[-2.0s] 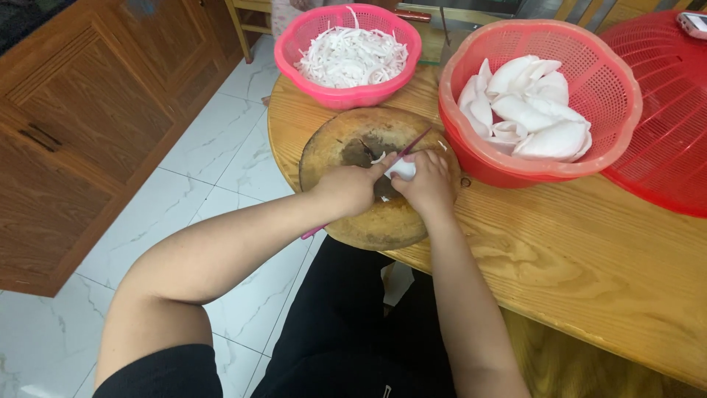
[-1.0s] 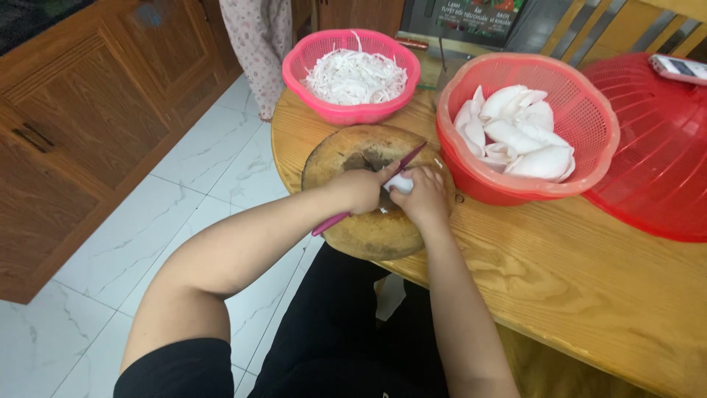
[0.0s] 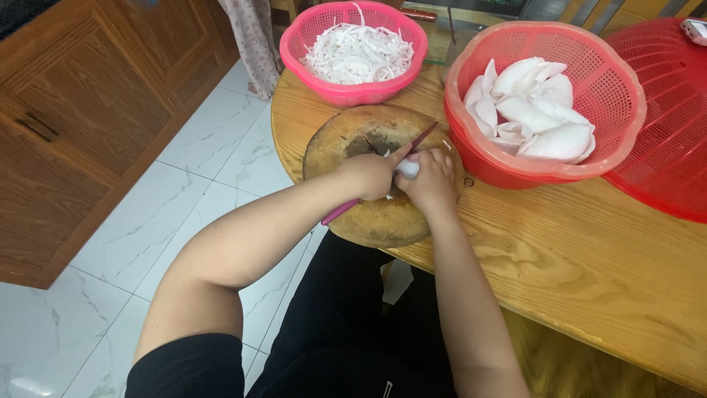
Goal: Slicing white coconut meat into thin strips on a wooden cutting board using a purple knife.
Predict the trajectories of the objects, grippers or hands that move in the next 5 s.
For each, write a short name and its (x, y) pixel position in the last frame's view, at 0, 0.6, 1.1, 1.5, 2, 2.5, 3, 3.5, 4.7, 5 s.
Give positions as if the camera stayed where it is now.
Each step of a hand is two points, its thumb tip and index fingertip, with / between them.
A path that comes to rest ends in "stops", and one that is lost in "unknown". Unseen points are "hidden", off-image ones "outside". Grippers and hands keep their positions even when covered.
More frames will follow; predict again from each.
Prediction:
purple knife: (392, 163) (386, 171) (390, 167) (387, 168) (383, 177) (393, 167) (387, 175) (393, 169) stops
left hand: (378, 185)/(403, 148) (367, 192)/(398, 154) (374, 188)/(401, 150) (373, 193)/(398, 152) (367, 199)/(393, 162) (381, 190)/(404, 150) (376, 195)/(397, 160) (382, 189)/(403, 152) (384, 194)/(406, 155) (386, 194)/(403, 154)

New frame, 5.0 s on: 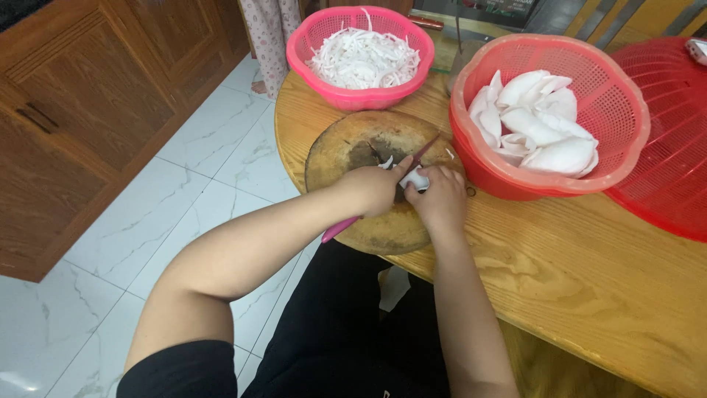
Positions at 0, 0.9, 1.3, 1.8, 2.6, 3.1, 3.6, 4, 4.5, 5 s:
purple knife: (395, 177) (397, 180) (395, 180) (393, 188) (394, 188) (400, 182) (379, 180) (385, 187) (383, 188) (382, 192)
left hand: (388, 200)/(406, 160) (379, 202)/(408, 162) (384, 199)/(405, 160) (382, 207)/(402, 170) (381, 208)/(401, 173) (387, 204)/(410, 166) (367, 201)/(388, 161) (374, 209)/(396, 174) (369, 213)/(391, 174) (370, 212)/(391, 178)

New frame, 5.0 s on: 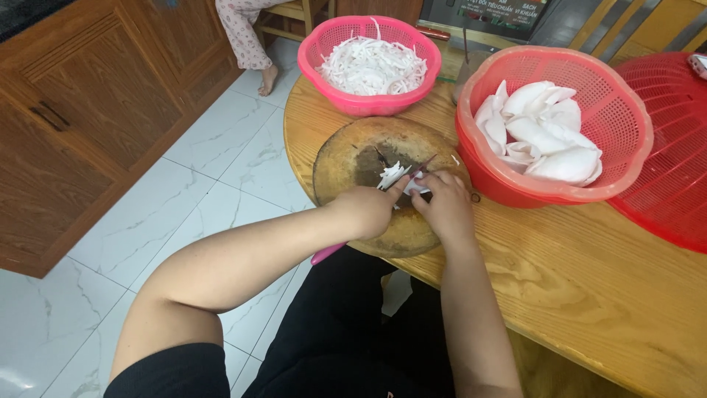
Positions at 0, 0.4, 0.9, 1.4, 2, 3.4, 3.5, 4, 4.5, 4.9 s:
purple knife: (390, 196) (399, 185) (392, 194) (404, 182) (395, 193) (402, 189) (405, 185) (400, 194) (396, 195) (400, 190)
left hand: (378, 214)/(398, 182) (386, 207)/(408, 170) (381, 215)/(401, 179) (394, 207)/(415, 169) (384, 216)/(404, 179) (390, 210)/(413, 173) (396, 207)/(414, 170) (392, 214)/(411, 177) (382, 218)/(405, 181) (390, 210)/(409, 173)

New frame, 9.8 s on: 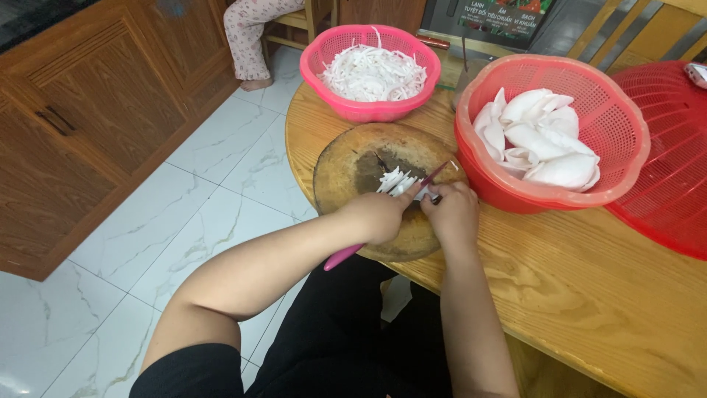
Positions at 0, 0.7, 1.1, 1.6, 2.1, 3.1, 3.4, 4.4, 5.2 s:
left hand: (389, 225)/(412, 189) (393, 220)/(417, 184) (383, 232)/(410, 192) (376, 234)/(405, 195) (391, 220)/(413, 184) (397, 217)/(418, 180) (389, 227)/(412, 191) (389, 224)/(412, 188) (399, 222)/(421, 187)

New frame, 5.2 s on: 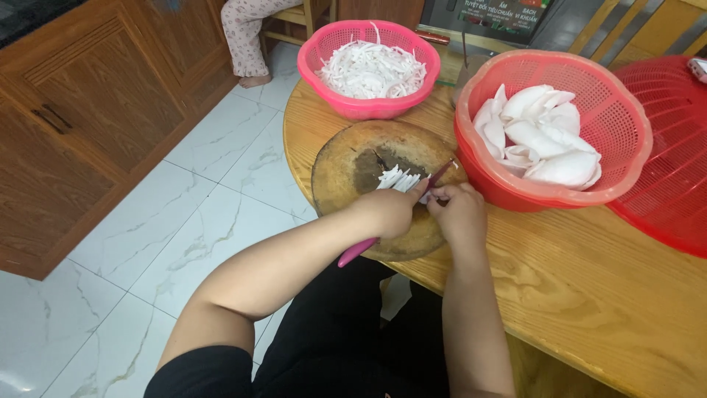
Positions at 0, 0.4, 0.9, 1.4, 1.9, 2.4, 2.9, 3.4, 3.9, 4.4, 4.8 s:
purple knife: (410, 200) (406, 206) (411, 201) (405, 202) (405, 208) (411, 201) (408, 209) (411, 205) (409, 210) (404, 201) (391, 182)
left hand: (398, 220)/(420, 184) (393, 231)/(417, 191) (401, 221)/(421, 184) (393, 225)/(411, 188) (391, 234)/(415, 196) (399, 223)/(420, 187) (396, 231)/(419, 194) (399, 225)/(421, 187) (392, 232)/(418, 194) (398, 221)/(417, 183) (384, 197)/(401, 151)
right hand: (431, 198)/(433, 194) (430, 201)/(435, 196) (432, 200)/(434, 195) (428, 202)/(432, 198) (429, 204)/(434, 199) (431, 203)/(433, 196) (434, 204)/(437, 197) (435, 203)/(436, 197) (435, 203)/(437, 197) (434, 204)/(433, 195) (446, 174)/(452, 153)

